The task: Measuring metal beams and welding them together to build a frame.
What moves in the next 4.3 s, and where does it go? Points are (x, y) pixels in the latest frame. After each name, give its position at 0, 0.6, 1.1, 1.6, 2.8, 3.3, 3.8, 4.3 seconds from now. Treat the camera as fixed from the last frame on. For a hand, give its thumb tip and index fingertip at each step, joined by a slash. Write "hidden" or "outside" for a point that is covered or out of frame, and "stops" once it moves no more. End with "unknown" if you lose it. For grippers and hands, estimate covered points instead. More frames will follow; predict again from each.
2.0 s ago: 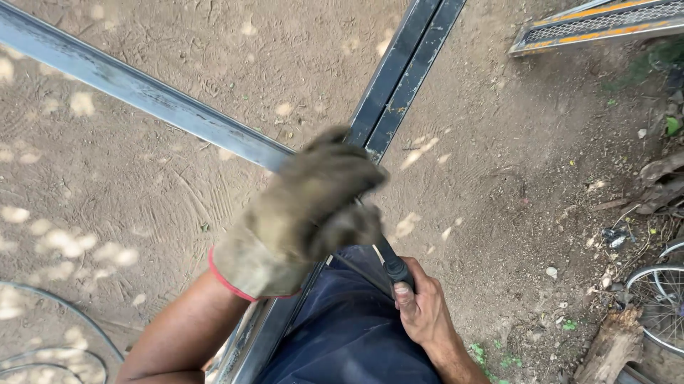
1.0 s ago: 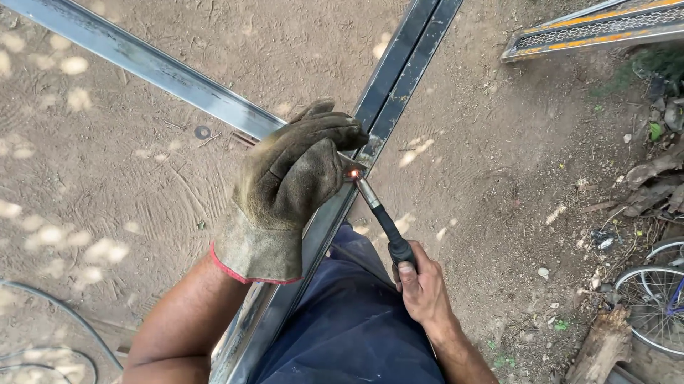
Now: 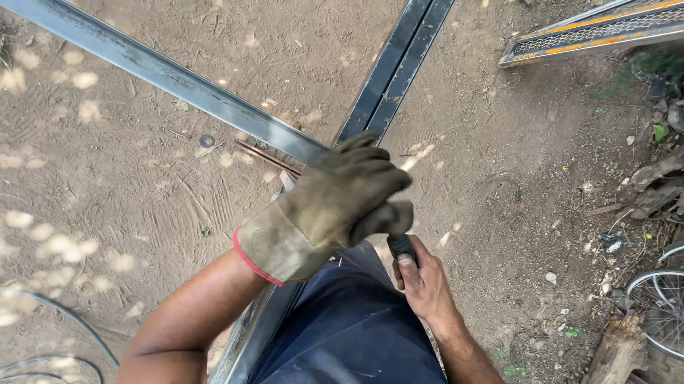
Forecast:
black MIG welding torch: (401, 246) (411, 241) (403, 231) (394, 238) (416, 259) (332, 382) outside outside
left hand: (402, 211)/(404, 187) (354, 191)/(368, 167) (345, 184)/(369, 162) (332, 143)/(350, 134) outside/(378, 356) outside outside outside
right hand: (404, 259)/(394, 256) (427, 263)/(403, 247) (418, 256)/(398, 236) (400, 259)/(393, 243) (437, 282)/(410, 268) outside/(333, 376) outside outside

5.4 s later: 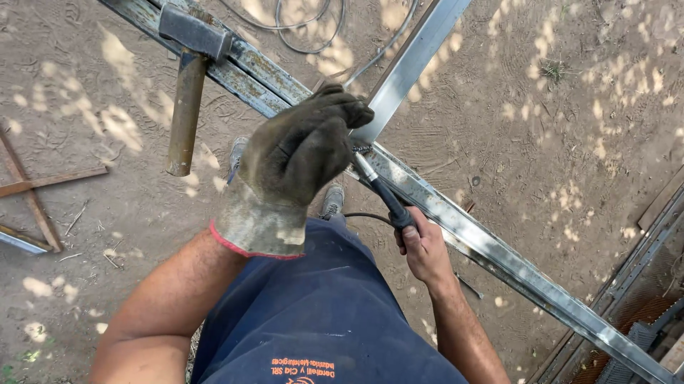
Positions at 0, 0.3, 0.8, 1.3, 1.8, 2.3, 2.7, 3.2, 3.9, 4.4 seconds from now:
black MIG welding torch: (397, 211) (405, 217) (407, 211) (411, 220) (396, 218) (396, 220) (397, 217) (400, 220) (400, 218) (406, 219)
left hand: (329, 122)/(360, 126) (414, 192)/(418, 162) (420, 175)/(416, 167) (326, 144)/(351, 141) (348, 172)/(370, 168) (393, 205)/(410, 169) (325, 144)/(351, 138) (405, 199)/(404, 171) (354, 173)/(365, 176) (359, 176)/(378, 171)
right hand: (407, 228)/(394, 227) (413, 227)/(401, 229) (415, 221)/(414, 227) (420, 239)/(408, 241) (404, 235)/(397, 229) (403, 234)/(394, 237) (405, 235)/(398, 239) (407, 232)/(404, 238) (408, 230)/(401, 243) (414, 234)/(397, 234)

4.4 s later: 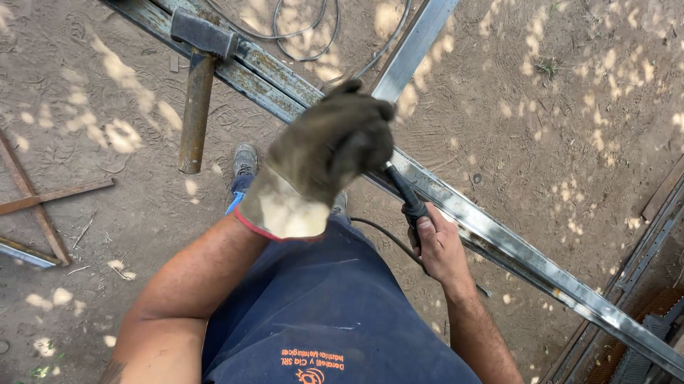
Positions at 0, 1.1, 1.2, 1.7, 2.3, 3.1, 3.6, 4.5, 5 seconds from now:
black MIG welding torch: (413, 205) (441, 192) (441, 184) (428, 183) (424, 185) (425, 187) (428, 184) (423, 185) (425, 190)
left hand: (373, 141)/(388, 143) (337, 118)/(360, 112) (332, 118)/(355, 112) (331, 99)/(352, 97) (343, 90)/(370, 87) (419, 169)/(414, 142) (402, 158)/(410, 132) (352, 90)/(375, 87) (411, 153)/(412, 137)
right hand: (421, 217)/(405, 220) (455, 206)/(442, 214) (456, 198)/(445, 211) (445, 194)/(431, 204) (442, 197)/(445, 210) (436, 198)/(435, 205) (441, 195)/(437, 208) (438, 197)/(438, 208) (436, 197)/(439, 209)

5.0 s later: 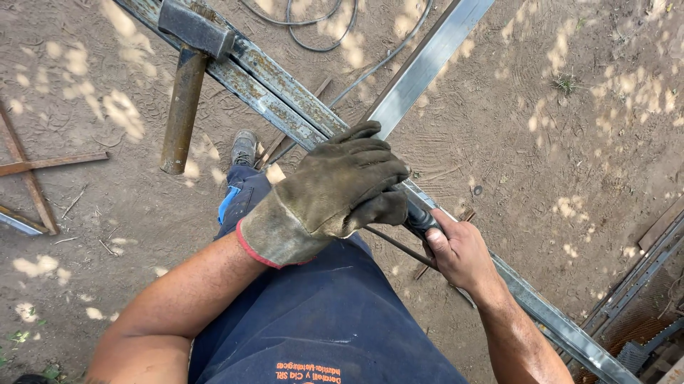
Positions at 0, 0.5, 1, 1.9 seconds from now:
black MIG welding torch: (418, 219) (419, 213) (417, 213) (474, 219)
left hand: (401, 202)/(406, 177) (339, 138)/(363, 126) (329, 138)/(364, 124) (394, 224)/(411, 194)
right hand: (428, 230)/(431, 239) (433, 231)/(427, 234) (432, 232)/(432, 239) (495, 228)/(444, 224)

